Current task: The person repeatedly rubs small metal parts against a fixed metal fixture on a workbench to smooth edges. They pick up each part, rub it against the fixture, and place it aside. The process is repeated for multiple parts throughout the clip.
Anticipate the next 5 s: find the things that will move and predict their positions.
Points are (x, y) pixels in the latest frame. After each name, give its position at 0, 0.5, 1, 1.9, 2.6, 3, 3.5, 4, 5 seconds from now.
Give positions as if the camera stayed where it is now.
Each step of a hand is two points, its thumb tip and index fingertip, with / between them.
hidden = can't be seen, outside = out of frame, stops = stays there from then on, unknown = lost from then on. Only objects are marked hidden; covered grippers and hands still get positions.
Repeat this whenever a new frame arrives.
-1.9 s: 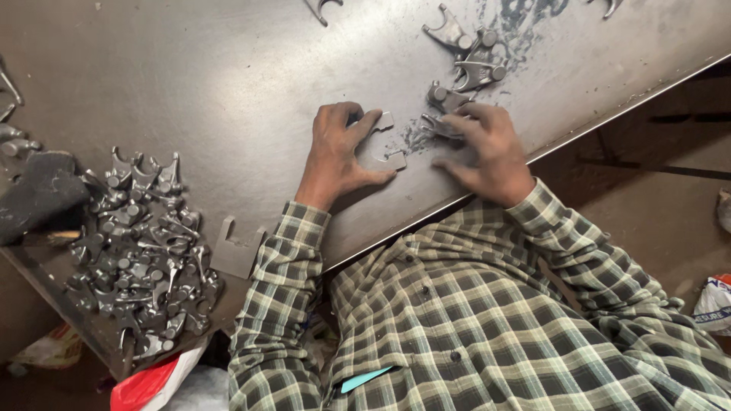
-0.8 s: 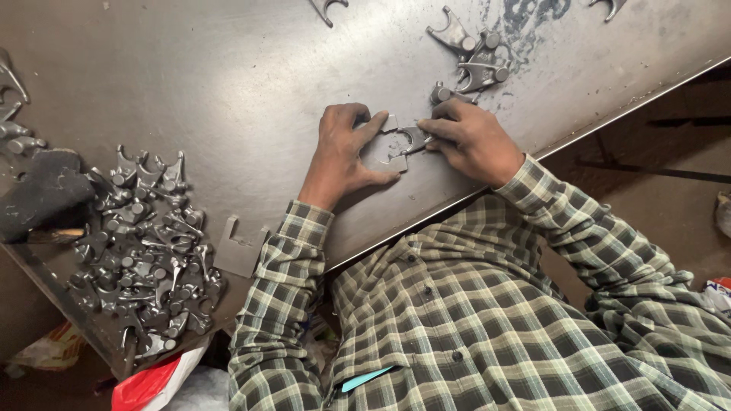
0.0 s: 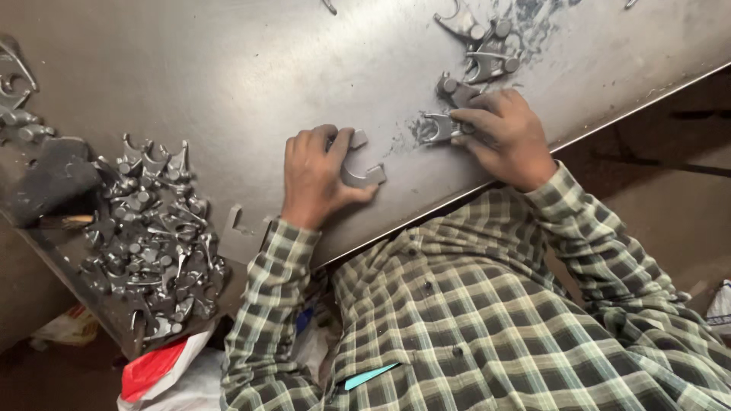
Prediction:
flat metal gauge with round notch: (355, 162) (354, 174) (383, 190) (382, 197) (356, 174) (334, 190) (348, 188) (374, 159) (382, 159)
metal shift fork: (440, 128) (434, 131) (437, 127) (437, 127) (432, 119) (419, 121) (462, 126) (417, 153) (410, 153)
left hand: (376, 187)/(345, 129) (372, 194)/(346, 142) (397, 206)/(380, 169) (388, 212)/(376, 174) (362, 202)/(348, 142) (352, 213)/(316, 153) (365, 210)/(336, 150) (385, 191)/(366, 128) (393, 190)/(377, 132)
right hand: (459, 139)/(456, 109) (433, 161)/(431, 128) (405, 200)/(403, 199) (415, 189)/(414, 171) (439, 137)/(439, 107) (414, 134)/(414, 109) (467, 143)/(472, 112) (429, 160)/(420, 135) (432, 160)/(422, 135)

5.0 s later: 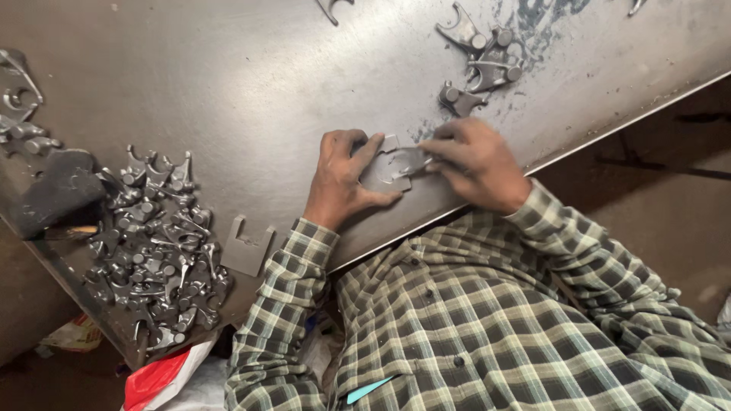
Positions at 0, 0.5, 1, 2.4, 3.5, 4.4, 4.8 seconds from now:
metal shift fork: (461, 100) (461, 100) (456, 96) (488, 89) (489, 144) (474, 147) (439, 163)
metal shift fork: (492, 75) (492, 75) (492, 75) (492, 75) (490, 118) hidden hidden
metal shift fork: (498, 48) (498, 48) (498, 48) (498, 48) (498, 48) (441, 139) (411, 153)

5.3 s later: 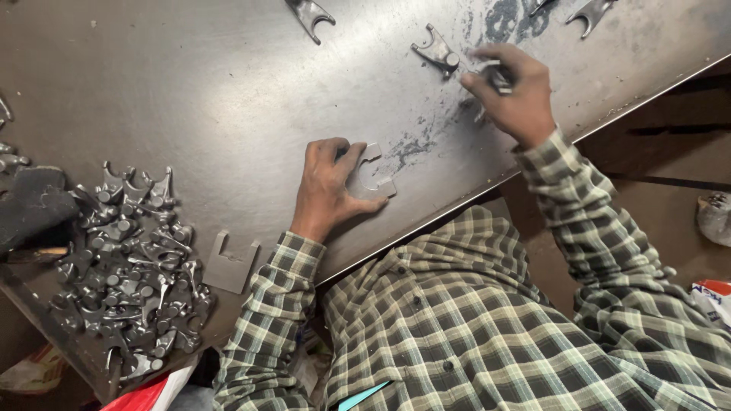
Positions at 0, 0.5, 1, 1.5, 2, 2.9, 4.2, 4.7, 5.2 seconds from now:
flat metal gauge with round notch: (369, 172) (368, 171) (368, 171) (364, 174) (359, 173) (363, 172) (358, 176) (359, 184) (363, 183)
metal shift fork: (499, 80) (458, 94) (425, 174) (448, 174) hidden hidden hidden hidden hidden
metal shift fork: (436, 50) (427, 90) (393, 164) (430, 155) hidden hidden hidden hidden hidden
metal shift fork: (308, 15) (308, 15) (308, 15) (308, 15) (308, 15) (393, 73) hidden hidden hidden
right hand: (469, 79)/(478, 68) (445, 97)/(442, 78) (436, 171)/(408, 149) (465, 156)/(437, 136) outside (376, 99)/(377, 69) (676, 4)/outside unknown

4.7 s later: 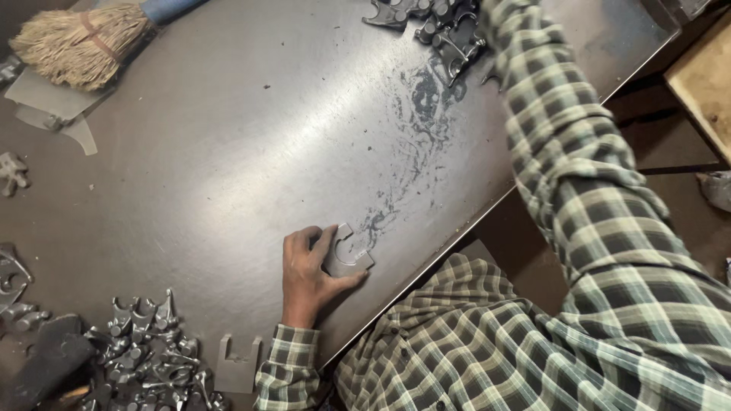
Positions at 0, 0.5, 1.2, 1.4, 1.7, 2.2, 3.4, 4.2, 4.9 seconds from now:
flat metal gauge with round notch: (345, 252) (348, 251) (351, 248) (350, 247) (351, 246) (351, 243) stops
metal shift fork: hidden hidden (376, 173) (388, 190) (390, 196) (374, 227) (400, 188) (405, 209) (421, 159)
metal shift fork: hidden (403, 102) (354, 170) (354, 170) (354, 170) (354, 170) (363, 198) (375, 224) hidden
metal shift fork: hidden (375, 85) (334, 142) stops
metal shift fork: hidden (351, 74) (315, 130) stops
left hand: (362, 274)/(333, 229) (363, 273)/(336, 228) (365, 271)/(338, 226) (366, 270)/(339, 224) (370, 271)/(342, 222) (373, 269)/(341, 217) (371, 263)/(342, 218) stops

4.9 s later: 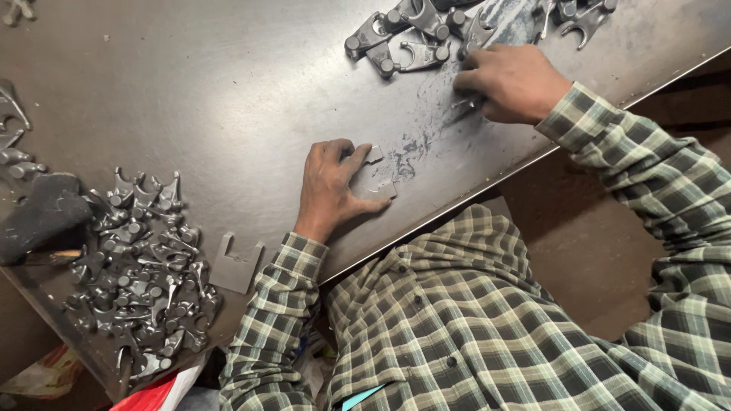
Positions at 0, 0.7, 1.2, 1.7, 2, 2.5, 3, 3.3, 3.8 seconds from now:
metal shift fork: (466, 106) (454, 152) (430, 165) (442, 172) hidden hidden hidden hidden hidden
metal shift fork: (477, 82) (425, 155) (401, 164) (412, 163) hidden hidden hidden hidden hidden
metal shift fork: (382, 58) (382, 58) (382, 58) (382, 58) (382, 58) (383, 59) (418, 153) (399, 165) (476, 92)
right hand: (485, 103)/(462, 84) (453, 161)/(436, 136) (442, 165)/(416, 145) (457, 166)/(428, 140) unknown

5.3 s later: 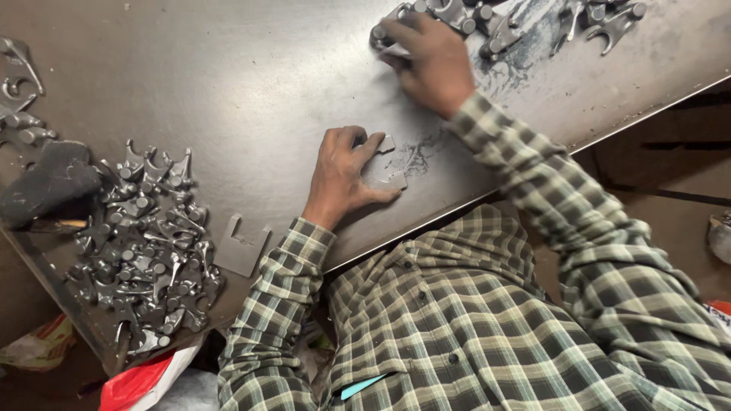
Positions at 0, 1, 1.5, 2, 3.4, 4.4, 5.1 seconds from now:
metal shift fork: hidden (443, 163) (457, 173) hidden hidden hidden hidden
metal shift fork: (388, 29) (417, 157) (431, 164) hidden hidden hidden hidden
metal shift fork: (426, 9) (426, 9) (426, 9) (426, 9) (440, 130) (402, 159) (490, 19)
right hand: (389, 60)/(386, 28) (458, 162)/(429, 141) (480, 168)/(449, 143) (610, 15)/outside (445, 132)/(441, 117) (420, 167)/(413, 145) (475, 40)/(494, 9)

